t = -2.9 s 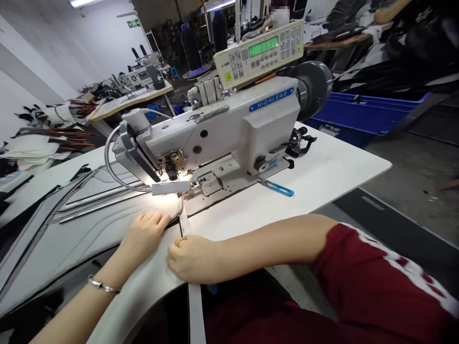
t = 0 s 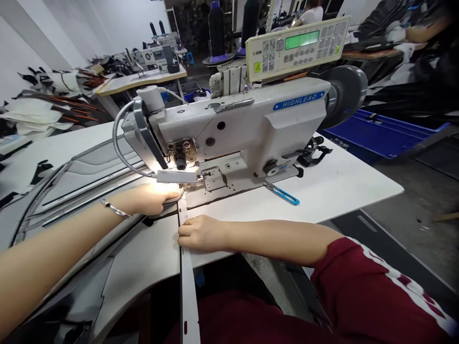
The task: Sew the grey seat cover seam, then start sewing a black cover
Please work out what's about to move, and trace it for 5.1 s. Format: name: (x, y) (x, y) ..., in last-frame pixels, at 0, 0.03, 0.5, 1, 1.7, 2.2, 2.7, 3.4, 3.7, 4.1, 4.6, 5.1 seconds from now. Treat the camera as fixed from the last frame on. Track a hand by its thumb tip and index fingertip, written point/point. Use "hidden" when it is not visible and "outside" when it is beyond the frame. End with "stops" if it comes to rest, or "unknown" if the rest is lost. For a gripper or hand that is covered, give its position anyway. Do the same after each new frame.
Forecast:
grey seat cover: hidden hidden hidden (101, 220) (96, 229) (80, 253) (85, 250) (87, 259) (88, 258) (64, 305) (84, 312) (93, 284)
long grey plastic strip: (187, 277) (188, 276) (185, 267) (183, 272) (183, 275) (189, 283) (203, 282) (179, 287) (177, 283) (189, 274) (189, 274) (188, 264)
right hand: (184, 236)/(187, 241) (184, 236)/(187, 241) (184, 234)/(186, 239) (185, 231)/(185, 237) (184, 228)/(183, 230) outside (212, 287)/(198, 277) (181, 270)/(185, 272) (183, 262)/(182, 262) outside outside (204, 316)/(192, 310)

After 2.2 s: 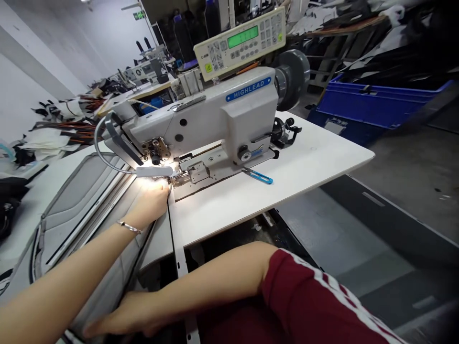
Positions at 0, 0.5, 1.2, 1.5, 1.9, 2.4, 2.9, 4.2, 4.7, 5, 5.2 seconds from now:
grey seat cover: (86, 239) (91, 239) (94, 246) (95, 246) (77, 276) (92, 281) (100, 264) (113, 234) (108, 240) (111, 251) (108, 253)
long grey plastic strip: (181, 263) (196, 262) (179, 270) (177, 268) (188, 260) (188, 260) (185, 251) (179, 225) (180, 231) stops
left hand: (161, 201)/(167, 201) (165, 204)/(171, 195) (169, 201)/(173, 198) (169, 195)/(173, 192) (169, 195)/(173, 193) (168, 214)/(172, 203) (168, 211)/(173, 202) (173, 191)/(169, 199) (169, 198)/(170, 200) (170, 215)/(173, 203) (170, 218)/(173, 202)
right hand: outside/(90, 337) (194, 259)/(182, 252) (172, 251)/(177, 253) (174, 244)/(174, 245) outside outside (189, 282)/(180, 279) (179, 243)/(184, 246) (137, 278)/(145, 275) unknown

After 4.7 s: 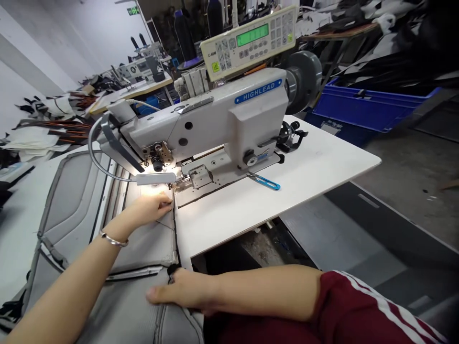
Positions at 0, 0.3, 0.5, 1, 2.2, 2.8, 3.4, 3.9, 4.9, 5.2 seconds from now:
grey seat cover: (104, 258) (106, 268) (104, 272) (102, 271) (114, 237) (112, 240) (115, 224) (111, 223) (112, 218) (110, 217)
long grey plastic strip: (181, 239) (181, 239) (181, 239) (181, 235) (180, 212) (180, 207) hidden hidden hidden hidden
left hand: (169, 206)/(171, 207) (171, 224)/(174, 211) (171, 228)/(174, 209) (172, 226)/(175, 209) (170, 206)/(171, 208) (170, 212)/(175, 204) (170, 198)/(173, 199) (168, 234)/(176, 215) (173, 223)/(178, 213) (171, 218)/(175, 210)

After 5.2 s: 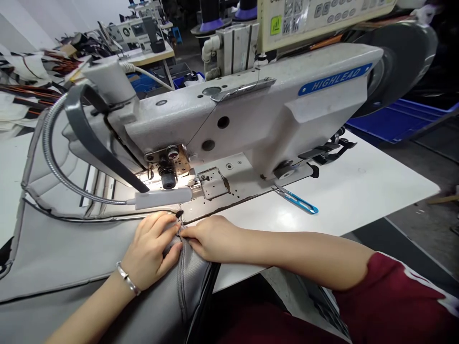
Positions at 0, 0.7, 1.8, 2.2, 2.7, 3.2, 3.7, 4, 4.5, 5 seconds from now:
grey seat cover: (90, 244) (89, 250) (92, 245) (94, 237) (96, 223) (99, 217) (90, 235) (91, 243) (72, 273) outside
left hand: (177, 240)/(180, 227) (169, 240)/(181, 221) (178, 241)/(182, 222) (175, 228)/(179, 213) (175, 214)/(179, 210) (174, 211)/(178, 207) (175, 209)/(176, 205) (177, 209)/(175, 201) (158, 230)/(161, 222) outside
right hand: (189, 242)/(186, 237) (181, 224)/(186, 222) (195, 240)/(189, 234) (192, 229)/(185, 222) (186, 217)/(184, 212) (184, 214)/(181, 208) (186, 208)/(178, 208) (184, 205)/(175, 205) (195, 189)/(190, 193) (196, 216)/(191, 218)

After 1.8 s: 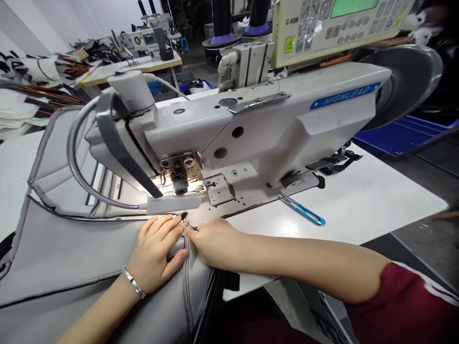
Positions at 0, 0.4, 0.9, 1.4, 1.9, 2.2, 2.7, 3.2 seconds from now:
grey seat cover: (97, 248) (99, 240) (101, 225) (105, 219) (93, 238) (93, 246) (73, 277) outside
left hand: (183, 247)/(186, 228) (179, 233)/(183, 218) (180, 219)/(183, 215) (179, 216)/(182, 212) (180, 214)/(181, 209) (182, 214)/(180, 206) (163, 234)/(165, 226) outside
right hand: (199, 247)/(193, 241) (196, 235)/(189, 227) (191, 222)/(188, 217) (188, 219)/(185, 213) (191, 213)/(183, 213) (189, 211)/(180, 210) (201, 194)/(195, 198) (201, 222)/(195, 223)

